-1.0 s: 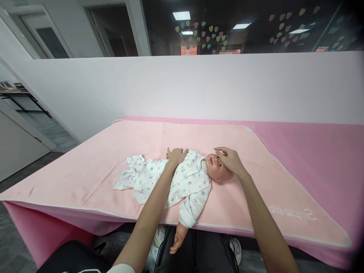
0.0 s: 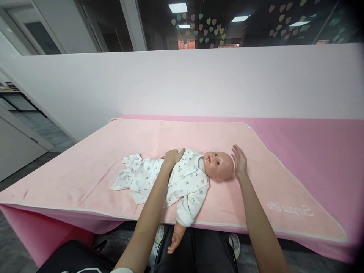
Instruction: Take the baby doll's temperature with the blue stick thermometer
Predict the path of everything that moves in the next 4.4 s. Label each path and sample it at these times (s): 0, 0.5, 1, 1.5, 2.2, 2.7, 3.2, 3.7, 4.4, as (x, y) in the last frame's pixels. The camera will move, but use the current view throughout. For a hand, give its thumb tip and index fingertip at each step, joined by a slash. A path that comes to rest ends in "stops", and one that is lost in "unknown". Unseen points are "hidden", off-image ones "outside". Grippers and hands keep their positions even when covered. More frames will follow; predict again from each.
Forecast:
right hand: (237, 151)/(233, 147) (230, 150)/(221, 151) stops

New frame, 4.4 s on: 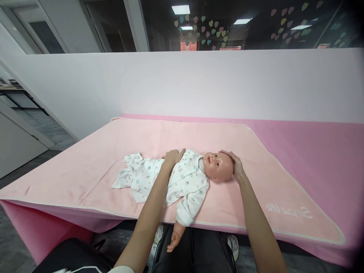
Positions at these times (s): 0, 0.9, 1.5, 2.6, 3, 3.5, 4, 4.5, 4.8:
blue stick thermometer: hidden hidden hidden (201, 178) (231, 200) (228, 199) stops
white patterned baby garment: (183, 178) (181, 179) (179, 178) (177, 181) stops
left hand: (185, 149)/(181, 157) (199, 169)/(198, 163) (183, 146)/(183, 150) (198, 171)/(198, 168) (197, 168)/(198, 167) (196, 166)/(197, 164) (185, 151)/(187, 151) (194, 167)/(196, 164) (194, 167)/(196, 164)
right hand: (230, 152)/(222, 152) (238, 150)/(232, 147) (194, 156)/(189, 157) (218, 183)/(217, 180) (246, 204)/(244, 202) (239, 202)/(240, 201) (193, 169)/(190, 167) stops

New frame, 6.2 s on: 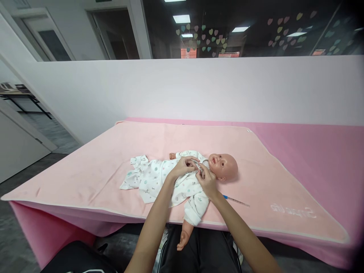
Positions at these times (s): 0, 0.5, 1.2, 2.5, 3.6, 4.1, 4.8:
left hand: (198, 169)/(200, 162) (197, 168)/(198, 160) (198, 167)/(199, 163) (199, 170)/(201, 164) (192, 175)/(190, 175) (190, 177)/(192, 174) (189, 177)/(192, 170)
right hand: (200, 171)/(198, 164) (202, 172)/(199, 166) (202, 171)/(199, 165) (200, 172)/(197, 166) (201, 171)/(198, 167) (200, 171)/(194, 167) (194, 174)/(190, 171)

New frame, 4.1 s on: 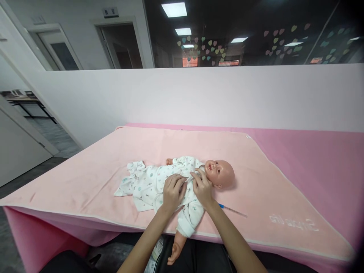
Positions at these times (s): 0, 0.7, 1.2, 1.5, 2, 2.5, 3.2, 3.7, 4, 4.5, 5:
left hand: (185, 184)/(187, 181) (184, 184)/(187, 178) (182, 185)/(186, 178) (183, 186)/(187, 181) (182, 187)/(185, 181) (182, 186)/(184, 184) (181, 186)/(184, 183) (177, 188)/(180, 187) (182, 187)/(184, 183) (182, 186)/(185, 179) (182, 185)/(186, 178)
right hand: (196, 179)/(190, 174) (190, 182)/(186, 178) (190, 181)/(186, 180) (188, 184)/(186, 180) (188, 185)/(186, 183) (188, 184)/(184, 182) (186, 186)/(183, 183) (186, 186)/(184, 185) (186, 186)/(183, 185) (187, 185)/(184, 182) (187, 184)/(183, 182)

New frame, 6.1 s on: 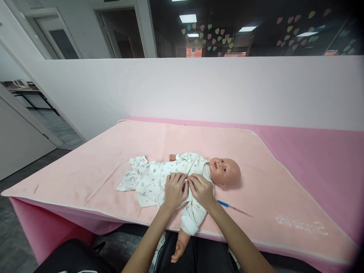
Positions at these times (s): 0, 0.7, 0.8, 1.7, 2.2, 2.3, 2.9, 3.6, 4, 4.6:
left hand: (186, 182)/(189, 179) (184, 182)/(188, 180) (184, 181)/(189, 180) (186, 182)/(188, 182) (182, 182)/(179, 189) (182, 185)/(179, 190) (174, 186)/(174, 181) (175, 187)/(176, 184) (175, 187)/(175, 185) (175, 188)/(175, 189)
right hand: (192, 181)/(188, 178) (191, 182)/(188, 179) (191, 183)/(187, 180) (193, 182)/(187, 179) (194, 181)/(189, 179) (194, 180)/(189, 178) (179, 183)/(174, 181) (181, 182)/(179, 182) (179, 185)/(177, 185) (179, 185)/(177, 185)

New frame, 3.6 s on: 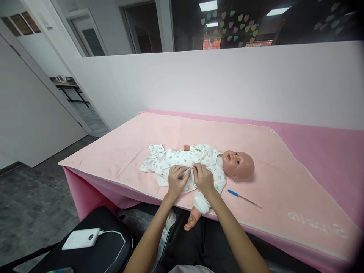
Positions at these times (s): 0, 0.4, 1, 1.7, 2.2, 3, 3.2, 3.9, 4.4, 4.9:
left hand: (189, 171)/(190, 169) (189, 172)/(190, 170) (189, 172)/(189, 173) (188, 174)/(188, 172) (188, 173)/(187, 171) (182, 171)/(183, 170) (188, 172)/(190, 169) (186, 171)/(187, 171) (181, 167)/(178, 170) (173, 171)/(176, 170)
right hand: (195, 168)/(193, 168) (192, 170)/(191, 170) (193, 170)/(191, 170) (193, 170)/(191, 170) (193, 170)/(191, 170) (193, 170)/(192, 169) (193, 170)/(192, 169) (198, 167)/(196, 165) (198, 166)/(197, 163) (206, 166)/(202, 161)

